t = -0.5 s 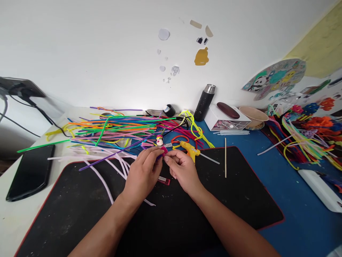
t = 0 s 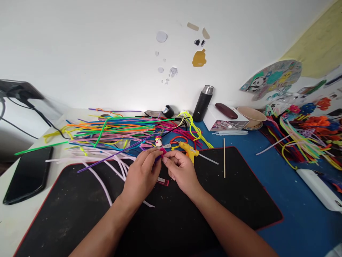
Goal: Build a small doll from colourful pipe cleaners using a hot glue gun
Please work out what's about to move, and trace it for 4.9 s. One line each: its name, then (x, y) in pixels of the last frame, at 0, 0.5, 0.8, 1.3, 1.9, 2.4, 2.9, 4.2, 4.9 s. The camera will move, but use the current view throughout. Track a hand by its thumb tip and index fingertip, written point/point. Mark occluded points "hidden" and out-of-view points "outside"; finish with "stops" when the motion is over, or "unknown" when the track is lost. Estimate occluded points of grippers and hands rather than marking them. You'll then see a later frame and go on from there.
magenta and purple pipe cleaner doll body: (162, 153) (162, 153) (161, 153) (160, 153) (161, 153) (161, 152) (161, 152) (167, 157) (167, 158)
left hand: (159, 158)/(165, 153) (160, 158)/(164, 153) (159, 158)/(164, 153) (158, 157)/(161, 149) (158, 157)/(159, 151) (158, 158)/(161, 156) (158, 158)/(163, 156) (163, 166)/(171, 162) (164, 162)/(168, 161)
right hand: (162, 156)/(164, 159) (163, 156)/(164, 159) (162, 156)/(163, 158) (162, 154)/(163, 158) (164, 153)/(165, 157) (161, 155)/(163, 159) (163, 155)/(164, 159) (167, 150)/(169, 154) (173, 146)/(169, 149)

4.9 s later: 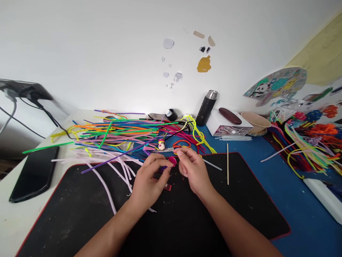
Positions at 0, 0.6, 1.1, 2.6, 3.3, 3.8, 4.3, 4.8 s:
magenta and purple pipe cleaner doll body: (171, 162) (165, 157) stops
left hand: (169, 166)/(173, 165) (164, 157)/(161, 155) (167, 159)/(164, 157) (167, 161)/(165, 154) (163, 164)/(167, 155) (165, 162)/(167, 154) (166, 159)/(164, 154) (168, 162)/(166, 155)
right hand: (177, 150)/(173, 153) (174, 155)/(172, 159) (170, 161)/(170, 159) (170, 162)/(170, 165) stops

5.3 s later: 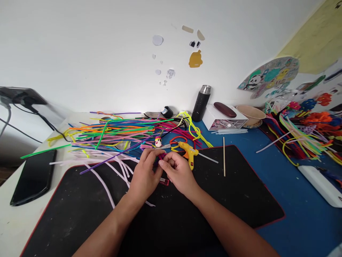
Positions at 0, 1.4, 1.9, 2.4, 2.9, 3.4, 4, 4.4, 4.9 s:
right hand: (159, 160)/(164, 165) (162, 169)/(166, 175) (160, 170)/(165, 176) (160, 169)/(166, 175) (168, 160)/(174, 169) (166, 161)/(172, 168) (165, 162)/(170, 170) (165, 164)/(169, 170) (171, 155)/(173, 160)

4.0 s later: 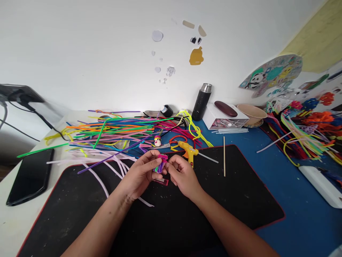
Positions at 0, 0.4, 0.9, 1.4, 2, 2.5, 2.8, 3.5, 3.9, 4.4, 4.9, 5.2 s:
magenta and purple pipe cleaner doll body: (162, 162) (160, 159) (161, 160) (161, 161) (162, 163) (164, 163) (163, 163) (163, 158) (163, 159) (162, 157) (159, 157) (155, 155)
left hand: (164, 160)/(159, 155) (162, 157)/(158, 152) (165, 158)/(158, 155) (167, 161)/(161, 156) (168, 162)/(160, 159) (168, 162)/(161, 159) (167, 160)/(161, 159) (164, 158)/(159, 151) (164, 157)/(160, 155) (163, 158)/(161, 147) (164, 158)/(160, 151) (160, 156)/(156, 150)
right hand: (164, 162)/(169, 170) (164, 164)/(169, 170) (171, 155)/(173, 160) (165, 157)/(169, 163) (165, 157)/(168, 164) (167, 157)/(168, 163) (166, 157)/(168, 165) (166, 158)/(167, 165) (168, 158)/(168, 165) (165, 155)/(167, 163) (163, 153)/(164, 160) (157, 150)/(158, 157)

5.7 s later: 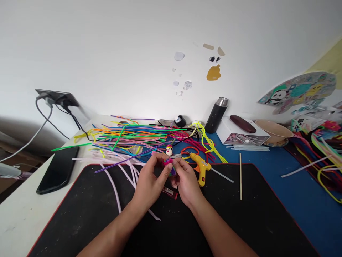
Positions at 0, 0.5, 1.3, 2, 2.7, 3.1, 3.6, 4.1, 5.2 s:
right hand: (172, 158)/(171, 166) (173, 162)/(171, 168) (174, 162)/(173, 167) (179, 160)/(176, 165) (180, 160)/(177, 165) (178, 160)/(176, 166) (180, 160)/(176, 166) (180, 160)/(178, 167) (178, 161)/(176, 168)

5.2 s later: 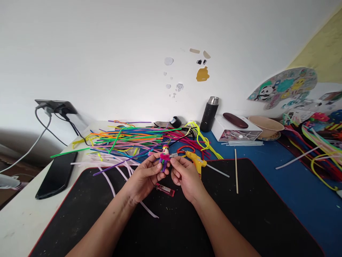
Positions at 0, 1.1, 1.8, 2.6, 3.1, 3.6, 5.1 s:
left hand: (164, 165)/(164, 156) (162, 162)/(163, 158) (165, 165)/(166, 161) (169, 166)/(167, 164) (167, 162)/(169, 159) (169, 163)/(170, 160) (163, 161)/(164, 154)
right hand: (171, 157)/(171, 165) (172, 158)/(171, 165) (170, 159)/(171, 168) (171, 158)/(171, 169) (171, 158)/(174, 166) (167, 161)/(170, 165) (169, 163)/(163, 158)

